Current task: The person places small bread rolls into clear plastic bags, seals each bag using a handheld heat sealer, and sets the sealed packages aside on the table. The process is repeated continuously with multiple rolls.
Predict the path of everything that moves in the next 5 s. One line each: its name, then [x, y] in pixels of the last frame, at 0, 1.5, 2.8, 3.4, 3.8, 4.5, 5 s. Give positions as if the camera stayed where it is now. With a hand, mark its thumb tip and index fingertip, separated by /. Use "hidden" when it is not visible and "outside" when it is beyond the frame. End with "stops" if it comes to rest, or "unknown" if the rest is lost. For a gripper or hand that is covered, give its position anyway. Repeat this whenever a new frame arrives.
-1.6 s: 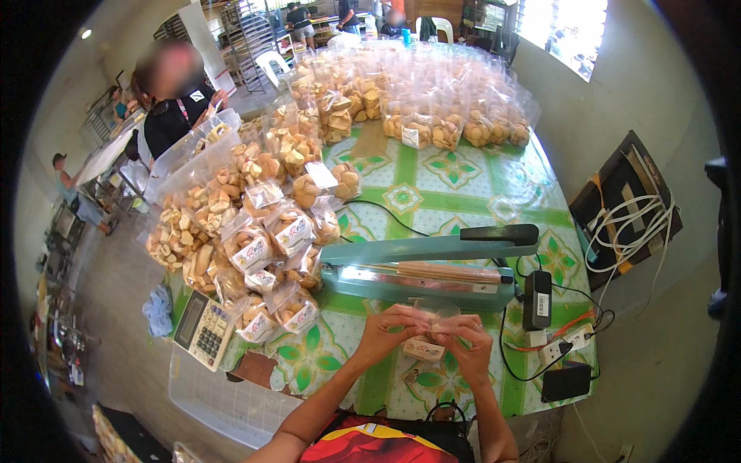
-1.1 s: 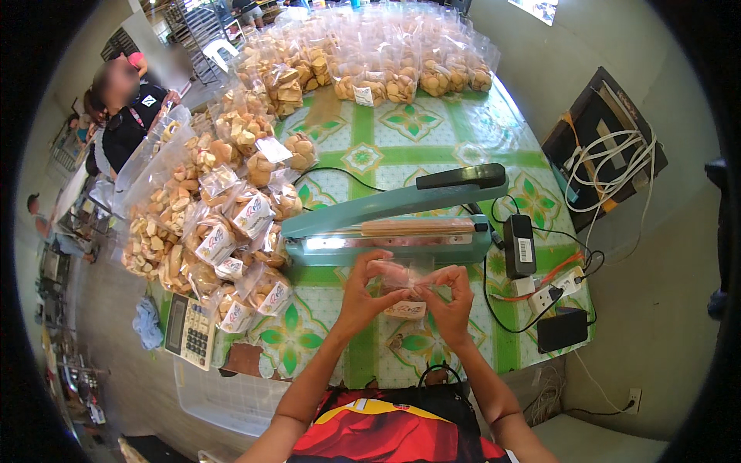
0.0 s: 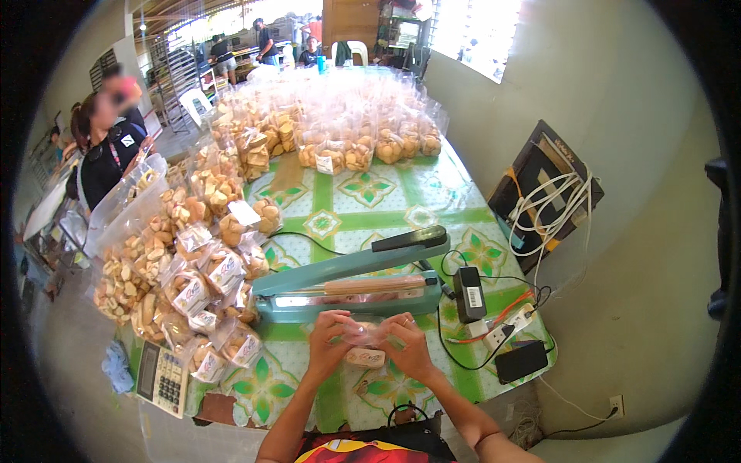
right hand: [378, 340]/[381, 334] [378, 345]/[380, 338] [377, 343]/[368, 331] [374, 345]/[363, 334] [377, 339]/[365, 329] [377, 351]/[374, 341] [373, 352]/[376, 344]

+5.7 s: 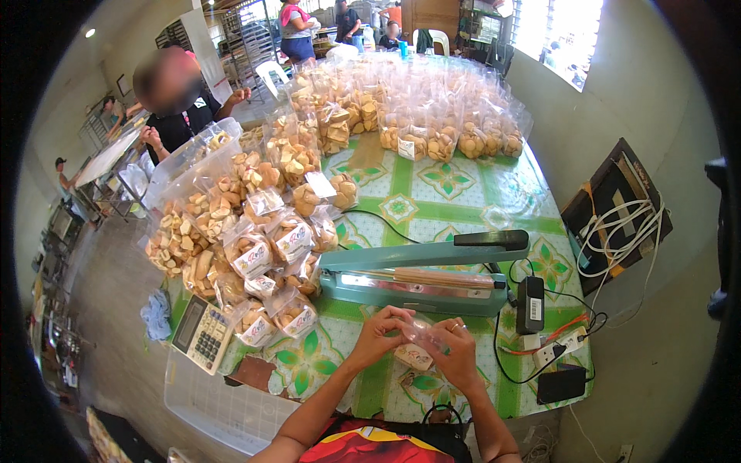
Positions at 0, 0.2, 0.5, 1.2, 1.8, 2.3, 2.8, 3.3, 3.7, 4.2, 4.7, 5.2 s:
clear labeled bag of bread rolls: [416, 348] [417, 350] [427, 364] [434, 307] [433, 307] [434, 304] [431, 306] stops
left hand: [410, 339]/[413, 335] [412, 343]/[417, 334] [396, 323]/[417, 318] [404, 287]/[445, 296] [402, 287]/[443, 300] stops
right hand: [425, 342]/[430, 337] [428, 344]/[430, 339] [441, 346]/[443, 342] [437, 283]/[441, 268] [433, 283]/[437, 264] [449, 267]/[449, 264] [446, 238]/[453, 243] [441, 259]/[442, 249] stops

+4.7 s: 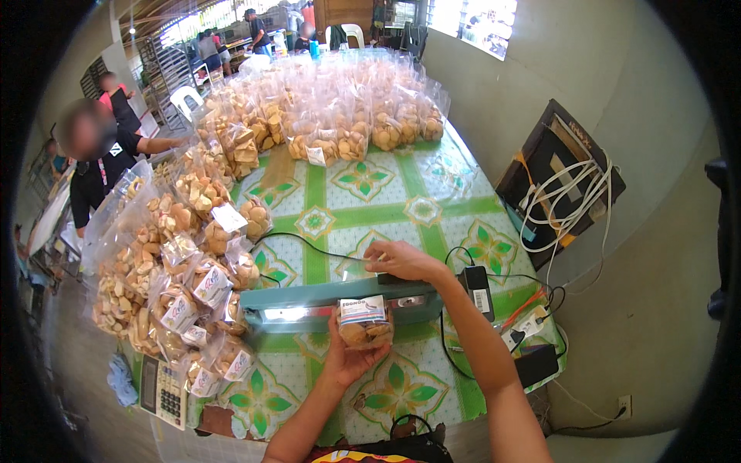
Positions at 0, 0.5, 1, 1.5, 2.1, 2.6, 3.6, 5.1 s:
clear labeled bag of bread rolls: [365, 322] [365, 322] [363, 323] [363, 324] [365, 325] [362, 353] [350, 371] [349, 362]
left hand: [331, 310]/[374, 310] [329, 311]/[374, 312] [328, 312]/[372, 315] [327, 313]/[372, 316] [328, 312]/[374, 313] [324, 338]/[366, 333] [346, 370]/[337, 368] [353, 382]/[318, 341]
right hand: [366, 268]/[368, 258] [367, 267]/[369, 258] [366, 268]/[368, 258] [366, 267]/[370, 260] [383, 239]/[381, 236] [360, 324]/[358, 314] [363, 371]/[359, 366] [360, 380]/[358, 367]

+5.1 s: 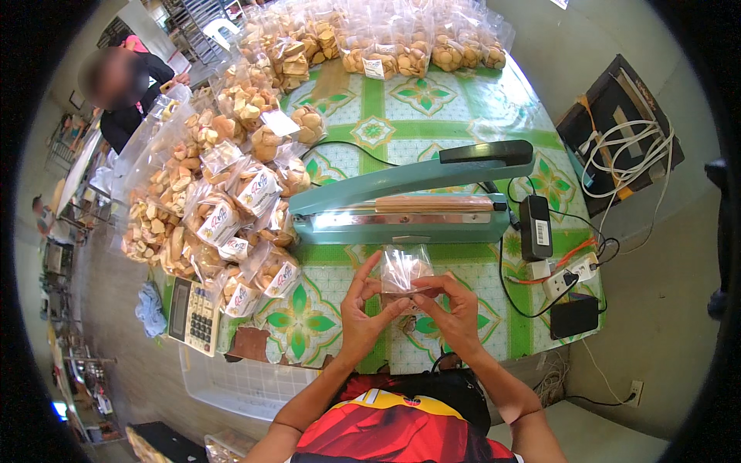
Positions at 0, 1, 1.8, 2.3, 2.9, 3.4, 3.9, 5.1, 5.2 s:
clear labeled bag of bread rolls: [406, 278] [323, 243] [268, 126] [257, 138] stops
clear labeled bag of bread rolls: [380, 60] [380, 60] [380, 60] [380, 64] [369, 234] [410, 278] [409, 283] [415, 292] [417, 290]
left hand: [408, 301]/[374, 253] [316, 230]/[292, 182] [313, 102]/[308, 88] [373, 51]/[370, 46] [374, 121]/[389, 106] [342, 265]/[341, 248] [380, 254]/[398, 247] [392, 260]/[399, 262] [394, 257]/[396, 254]
right hand: [415, 300]/[415, 285] [441, 293]/[439, 286] [426, 306]/[425, 300] [428, 309]/[427, 304] [421, 310]/[434, 245] [411, 315]/[427, 255] [445, 273]/[432, 254] [438, 266]/[432, 265] [436, 266]/[430, 263]

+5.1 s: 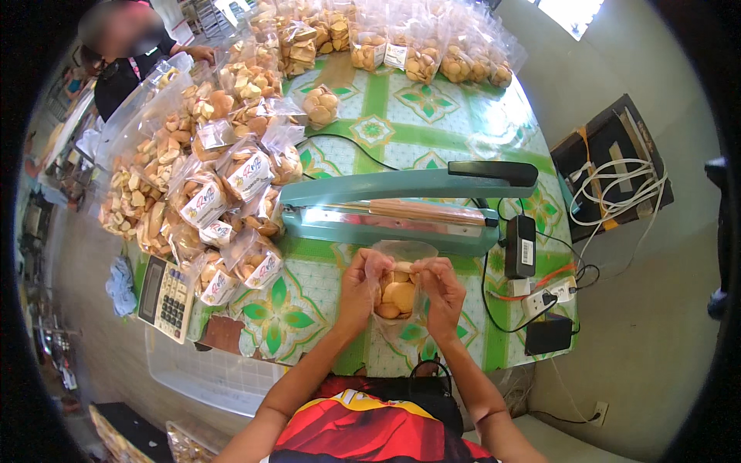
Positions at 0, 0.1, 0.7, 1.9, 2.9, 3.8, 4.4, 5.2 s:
clear labeled bag of bread rolls: [397, 293] [400, 291] [406, 277] [405, 273] [406, 267] [407, 267] [413, 279] [415, 275]
left hand: [379, 259]/[385, 261] [381, 256]/[383, 253] [385, 246]/[391, 234] [387, 240]/[392, 239] [385, 278]/[384, 260] [393, 276]/[394, 265] [398, 282]/[403, 271] [402, 272]/[389, 239]
right hand: [425, 270]/[418, 268] [422, 269]/[417, 266] [429, 252]/[438, 246] [425, 244]/[422, 243] [417, 280]/[424, 274] [429, 275]/[433, 270] [426, 282]/[429, 274] [421, 266]/[439, 253]

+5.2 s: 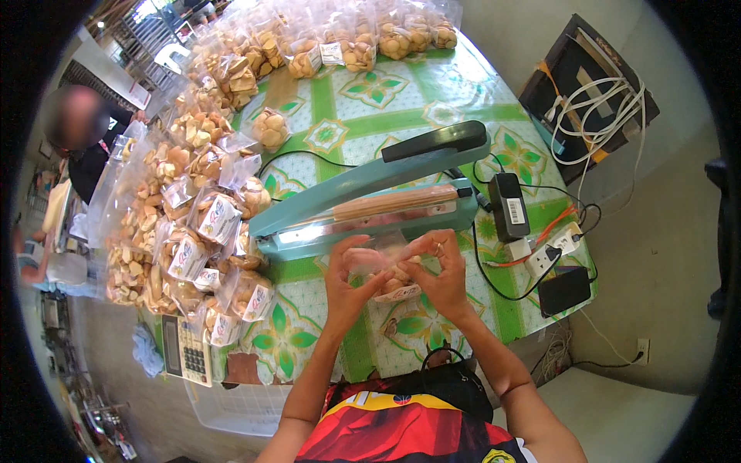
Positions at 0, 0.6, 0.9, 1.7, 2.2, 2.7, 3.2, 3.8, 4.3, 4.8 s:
clear labeled bag of bread rolls: [394, 275] [395, 274] [397, 275] [402, 280] [402, 282] [402, 285] [400, 289] [407, 297] [399, 231] [394, 232]
left hand: [387, 273]/[365, 244] [380, 269]/[366, 251] [384, 272]/[377, 253] [388, 278]/[385, 269] [387, 285]/[384, 275] [387, 275]/[392, 264] [382, 274]/[384, 264] [346, 264]/[396, 250] [354, 226]/[415, 223] [350, 229]/[409, 226]
right hand: [403, 262]/[416, 244] [410, 260]/[407, 255] [403, 266]/[399, 262] [415, 265]/[416, 261] [408, 277]/[394, 251] [414, 267]/[398, 259] [405, 265]/[399, 260] [417, 280]/[414, 270] [392, 199]/[393, 185] [383, 204]/[388, 188]

